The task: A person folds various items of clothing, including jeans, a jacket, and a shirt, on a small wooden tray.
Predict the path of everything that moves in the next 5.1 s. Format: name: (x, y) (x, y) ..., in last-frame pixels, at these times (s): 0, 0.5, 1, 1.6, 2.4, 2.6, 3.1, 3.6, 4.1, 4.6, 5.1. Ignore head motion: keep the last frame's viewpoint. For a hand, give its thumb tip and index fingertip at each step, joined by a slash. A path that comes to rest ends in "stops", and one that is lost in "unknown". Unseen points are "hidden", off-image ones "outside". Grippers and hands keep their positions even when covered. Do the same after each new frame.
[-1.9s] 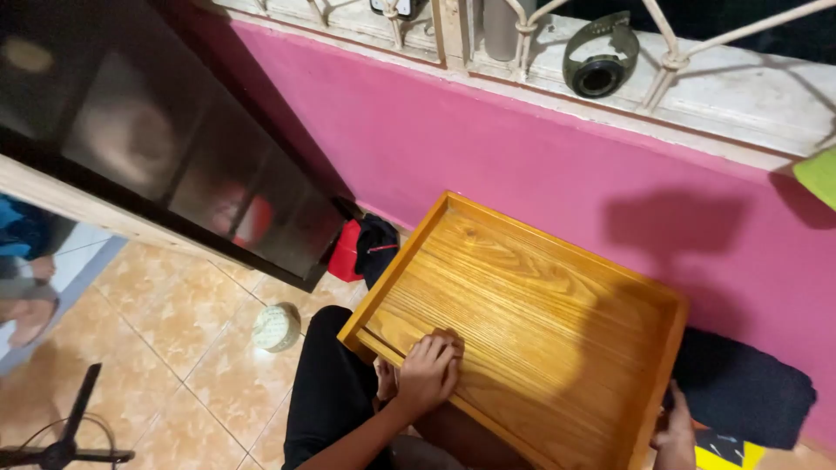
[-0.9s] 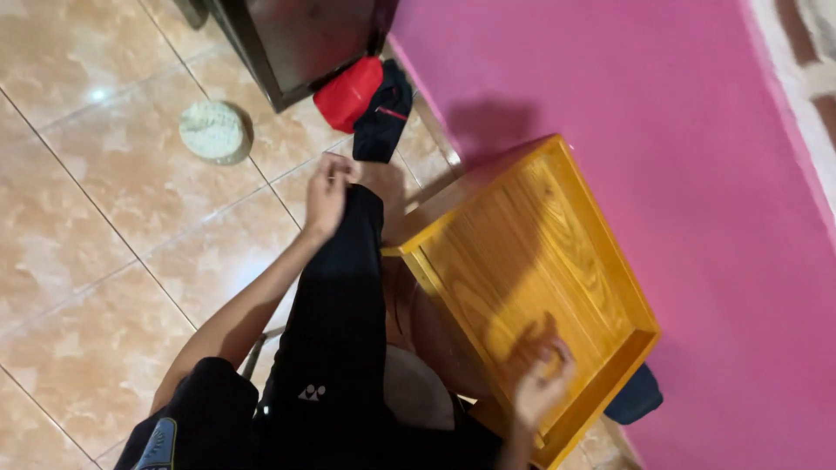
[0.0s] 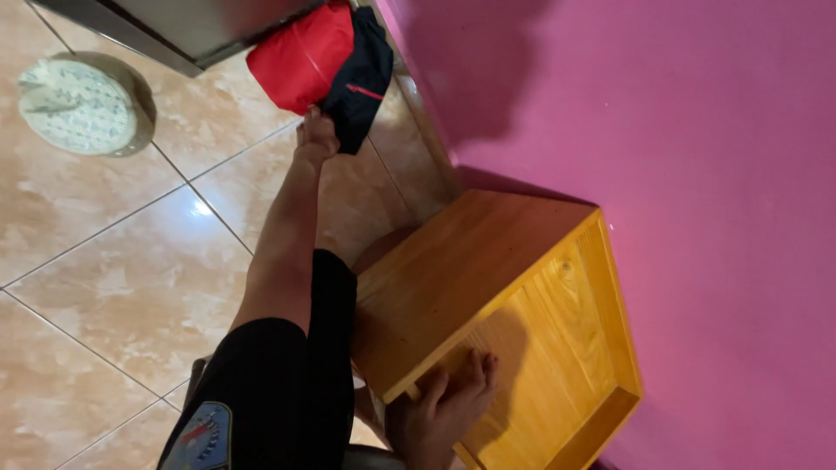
red and black jacket: (324, 72) (323, 130) outside outside outside outside outside outside outside outside outside
left hand: (333, 140)/(328, 116) (332, 113)/(348, 89) outside unknown
right hand: (445, 374)/(476, 353) (453, 372)/(480, 355) outside/(408, 469) outside/(610, 464) outside outside outside outside outside outside outside

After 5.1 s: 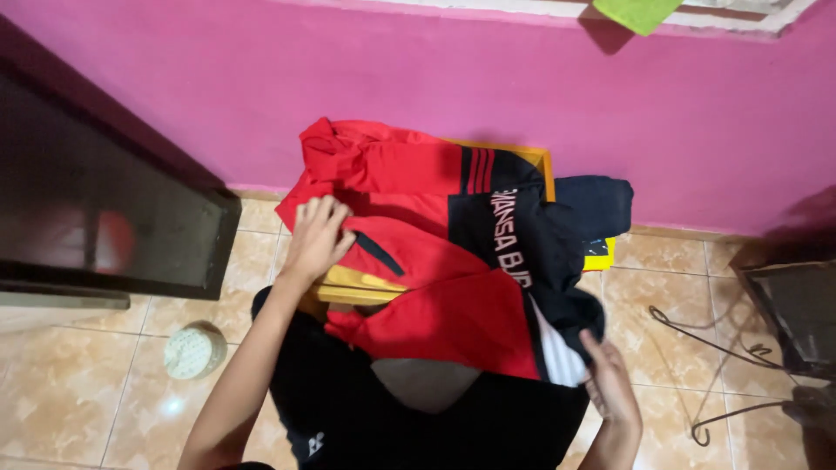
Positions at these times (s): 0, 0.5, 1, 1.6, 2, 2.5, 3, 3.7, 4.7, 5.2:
red and black jacket: (451, 248) (436, 278) (425, 247) (418, 254) (428, 240) (416, 231) (413, 232) (412, 227) (419, 257) (424, 260)
left hand: (353, 233)/(348, 215) (279, 351)/(283, 336) (393, 311)/(386, 308) (352, 337)/(356, 312) (288, 249)/(278, 245) (273, 249)/(267, 245) (282, 206)/(282, 199) (323, 158)/(321, 138) (469, 317)/(444, 277) (372, 256)/(377, 243)
right hand: (582, 330)/(578, 334) (591, 359)/(591, 355) (551, 253)/(559, 252) (547, 270)/(561, 255) (528, 286)/(544, 279) (464, 245)/(475, 231) (433, 205)/(429, 184) (552, 176)/(552, 171) (469, 271)/(488, 232) (488, 230)/(494, 200)

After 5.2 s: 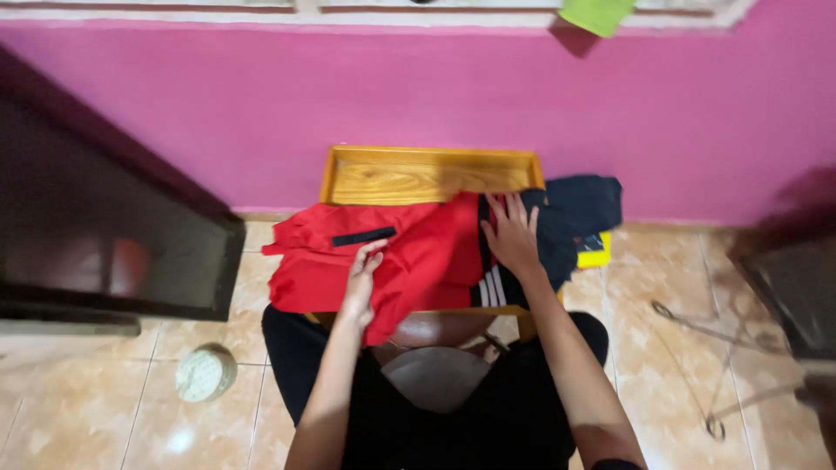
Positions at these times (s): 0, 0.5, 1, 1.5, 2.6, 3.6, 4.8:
red and black jacket: (425, 255) (417, 251) (409, 255) (409, 253) (415, 246) (440, 245) (465, 243)
left hand: (375, 254)/(378, 242) (406, 306)/(402, 277) (362, 327)/(367, 288) (292, 233)/(288, 212) (281, 232)/(284, 243) (344, 250)/(344, 227) (419, 271)/(412, 243)
right hand: (483, 222)/(487, 194) (453, 238)/(464, 228) (443, 237)/(460, 215) (466, 245)/(465, 211) (324, 267)/(330, 238) (363, 243)/(392, 223) (364, 304)/(400, 260)

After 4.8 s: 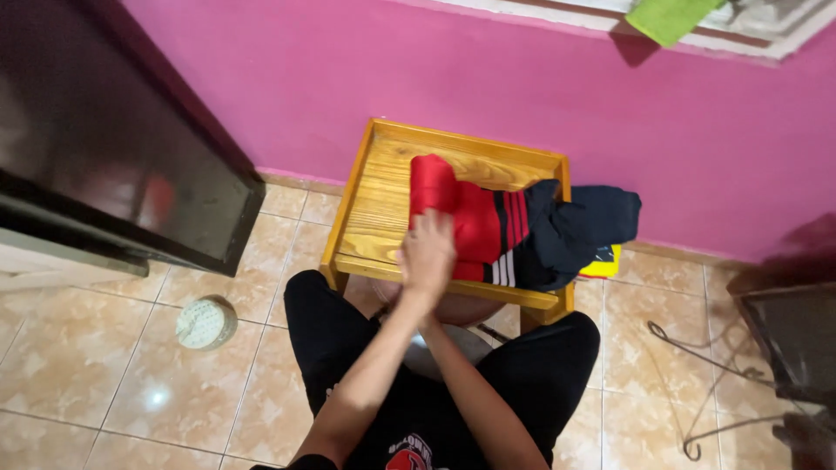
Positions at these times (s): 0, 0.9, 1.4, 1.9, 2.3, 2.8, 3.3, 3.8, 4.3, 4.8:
red and black jacket: (496, 228) (486, 239) (480, 230) (484, 225) (478, 224) (467, 221) (478, 223) (475, 227) (481, 227) (473, 226)
left hand: (447, 249)/(445, 221) (469, 150)/(471, 150) (445, 147)/(434, 177) (441, 164)/(435, 144) (447, 230)/(412, 216) (483, 223)/(491, 210) (525, 198)/(534, 177) (519, 205)/(517, 177) (497, 199)/(499, 176) (395, 220)/(399, 207)
right hand: (389, 273)/(430, 236) (434, 252)/(452, 251) (453, 244)/(455, 238) (441, 277)/(464, 236) (446, 284)/(467, 235) (469, 239)/(490, 238) (514, 242)/(498, 261) (519, 264)/(526, 264) (523, 240)/(514, 239) (465, 242)/(486, 233)

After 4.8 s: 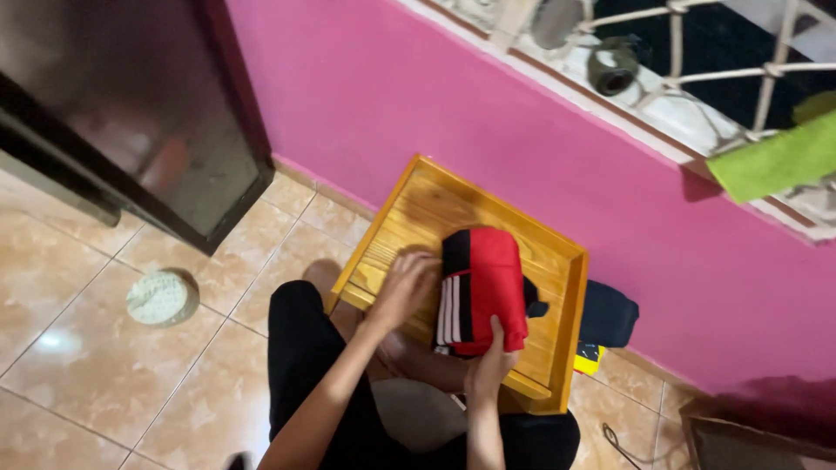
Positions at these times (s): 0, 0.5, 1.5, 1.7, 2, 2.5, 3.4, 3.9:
red and black jacket: (486, 290) (416, 186) (299, 207) stops
dark blue jeans: (609, 315) (609, 315) (609, 315) (609, 315) (609, 315) (609, 315) (772, 398) (641, 364)
left hand: (432, 273)/(440, 262) (360, 202)/(355, 195) (285, 253)/(289, 249) (364, 238)/(368, 232) (474, 297)/(470, 274) (473, 300)/(471, 275) (476, 301)/(471, 277) (561, 339)/(534, 304)
right hand: (495, 318)/(514, 313) (357, 261)/(366, 212) (484, 323)/(474, 326) (599, 340)/(592, 334) (609, 377)/(612, 374) (599, 317)/(629, 321) outside (560, 359)/(565, 325)

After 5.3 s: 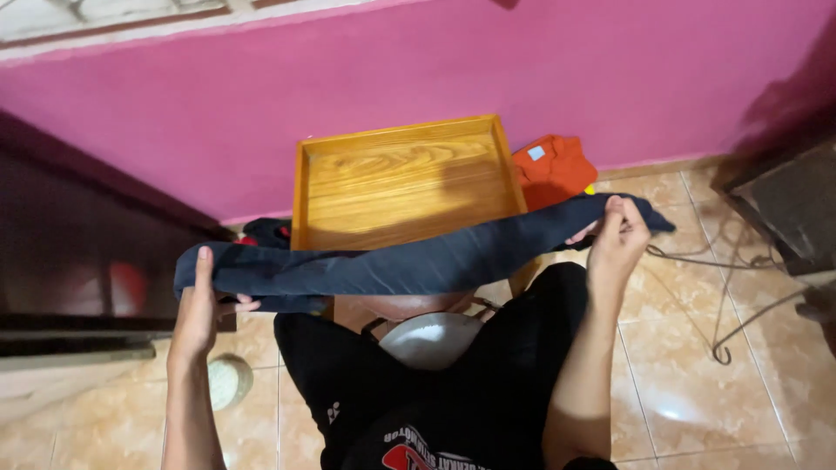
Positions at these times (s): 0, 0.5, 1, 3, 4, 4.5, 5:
dark blue jeans: (411, 264) (395, 243) (420, 235) (95, 271) (393, 248) (287, 161) (163, 186)
left hand: (210, 242)/(242, 277) (338, 287)/(319, 267) (337, 281)/(335, 260) outside (422, 322)/(423, 307) (157, 116)/(162, 114) unknown
right hand: (621, 197)/(600, 215) (547, 176)/(543, 187) (580, 225)/(577, 236) (147, 216)/(182, 179) (495, 231)/(500, 198) (397, 168)/(402, 173) (279, 197)/(291, 202)

